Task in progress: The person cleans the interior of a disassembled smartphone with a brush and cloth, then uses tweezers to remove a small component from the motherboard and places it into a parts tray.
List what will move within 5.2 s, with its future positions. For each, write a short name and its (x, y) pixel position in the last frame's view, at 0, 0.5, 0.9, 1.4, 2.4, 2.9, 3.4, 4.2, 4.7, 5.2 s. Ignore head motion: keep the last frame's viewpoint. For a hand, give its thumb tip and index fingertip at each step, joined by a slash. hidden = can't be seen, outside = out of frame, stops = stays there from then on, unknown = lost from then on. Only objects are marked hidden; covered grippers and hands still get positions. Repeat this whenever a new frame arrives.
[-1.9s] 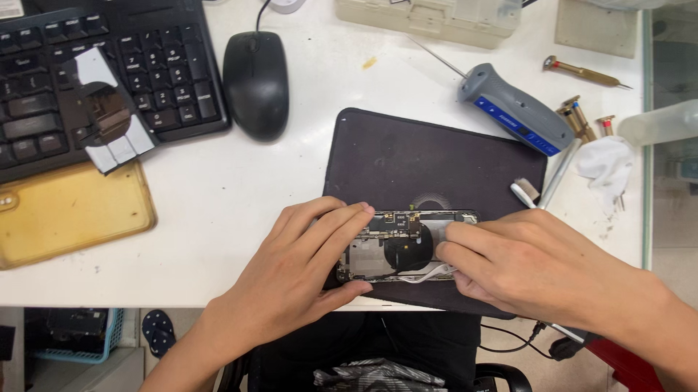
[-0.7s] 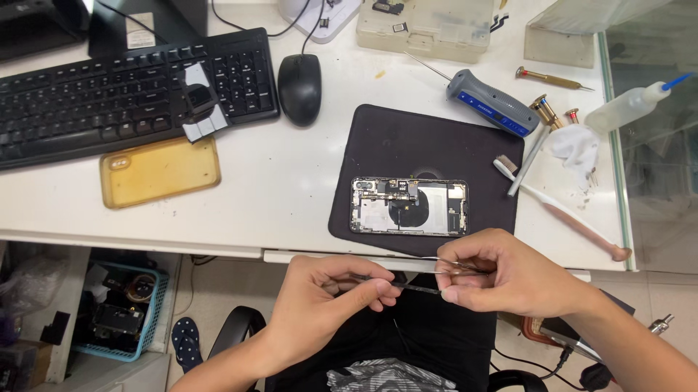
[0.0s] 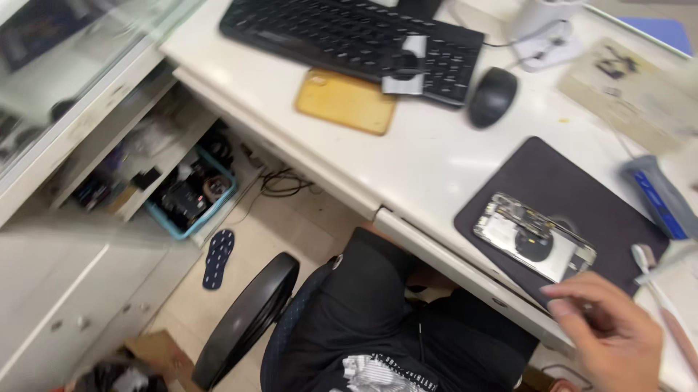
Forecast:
curved metal tweezers: (589, 311) (656, 318) (593, 282) (623, 280) (634, 296) stops
translucent plastic parts box: (630, 93) (630, 93) (630, 93) (630, 93) (630, 93) (630, 75) (621, 89) (627, 81) stops
left hand: (100, 313)/(83, 310) (336, 249)/(348, 213) (493, 269)/(535, 201) (491, 254)/(533, 199) (516, 249)/(542, 190) (512, 248)/(536, 192) (516, 231)/(536, 183) (494, 243)/(520, 164) (479, 248)/(515, 164) (479, 252)/(512, 168)
right hand: (557, 305)/(553, 290) (644, 298)/(652, 286) (596, 275)/(619, 257) (626, 275)/(650, 263) (643, 121)/(675, 74) (615, 119)/(671, 30) (609, 138)/(656, 55) (663, 88)/(687, 41) outside (655, 128)/(680, 77)

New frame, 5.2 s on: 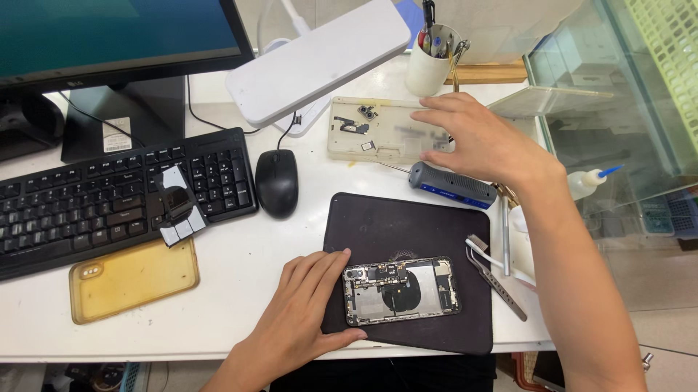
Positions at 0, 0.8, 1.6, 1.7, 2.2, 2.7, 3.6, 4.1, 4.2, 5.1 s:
left hand: (363, 340)/(343, 251) (365, 341)/(345, 253) (361, 344)/(343, 253) (361, 343)/(343, 253) (361, 340)/(341, 256) (365, 332)/(337, 258) (363, 332)/(348, 251) (365, 333)/(369, 280) (364, 333)/(369, 280) (386, 325)/(381, 272)
right hand: (424, 160)/(415, 116) (429, 154)/(421, 119) (453, 89)/(452, 71) (449, 106)/(448, 88) (466, 141)/(467, 125) (485, 154)/(484, 135) (500, 247)/(498, 224) (431, 303)/(423, 278) (426, 300)/(419, 277) (416, 296)/(407, 272)

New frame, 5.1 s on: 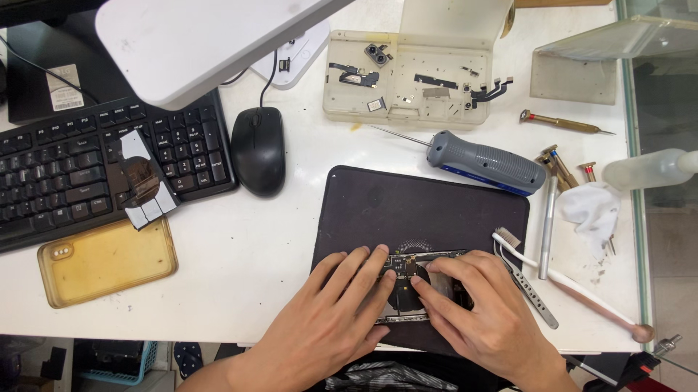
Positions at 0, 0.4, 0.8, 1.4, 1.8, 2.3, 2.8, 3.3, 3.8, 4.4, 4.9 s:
curved metal tweezers: (530, 292) (530, 292) (530, 292) (530, 292) (574, 261) hidden hidden hidden hidden (592, 281) (592, 281)
gray and blue rotary tool: (486, 163) (486, 163) (486, 163) (486, 163) (486, 163) (486, 163) (489, 170) (620, 273) (586, 243) (641, 316) (641, 316)
white and pink toothbrush: (571, 285) (571, 285) (571, 285) (571, 285) (586, 265) hidden hidden hidden (619, 297) stops
silver craft knife: (548, 228) (548, 228) (548, 228) (548, 228) (584, 208) hidden hidden hidden hidden hidden (622, 249)
brass precision screwdriver: (551, 171) (551, 171) (551, 171) (551, 171) (551, 171) (551, 171) (551, 171) (551, 171) (551, 171) (568, 144) (638, 136)
left hand: (389, 337)/(386, 275) (393, 333)/(387, 276) (395, 336)/(403, 279) (397, 333)/(408, 271) (398, 335)/(408, 269) (402, 334)/(412, 269) (401, 330)/(409, 267) stops
right hand: (427, 304)/(418, 280) (425, 309)/(417, 288) (474, 302)/(467, 279) (527, 287)/(545, 259) (555, 251)/(575, 246) (575, 177)/(579, 172) (491, 194)/(506, 156) (586, 268)/(634, 241) (541, 228)/(587, 214) (578, 154)/(575, 147) (627, 142)/(638, 139)

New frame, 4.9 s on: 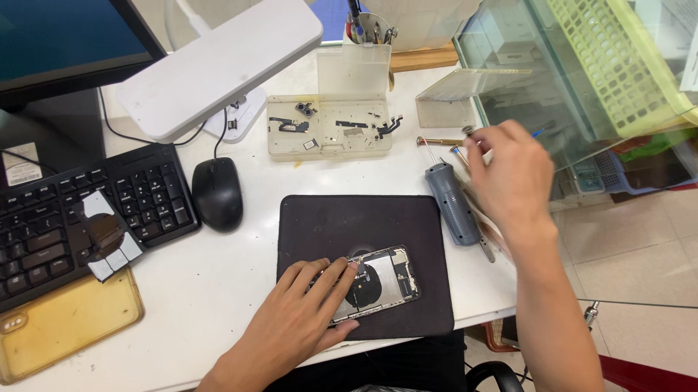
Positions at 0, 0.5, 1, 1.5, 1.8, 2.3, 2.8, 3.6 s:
brass precision screwdriver: (472, 138) (426, 169) (397, 91) (387, 104) (372, 107) (364, 103) stops
left hand: (356, 326)/(350, 265) (354, 325)/(354, 264) (358, 314)/(354, 260) (334, 311)/(340, 291) (353, 315)/(329, 311) (343, 308)/(339, 286) (341, 304)/(337, 282) (341, 302)/(337, 281)
right hand: (470, 144)/(476, 141) (445, 143)/(436, 145) (386, 88)/(407, 57) (386, 98)/(393, 88) (374, 103)/(379, 95) (366, 101)/(368, 94) stops

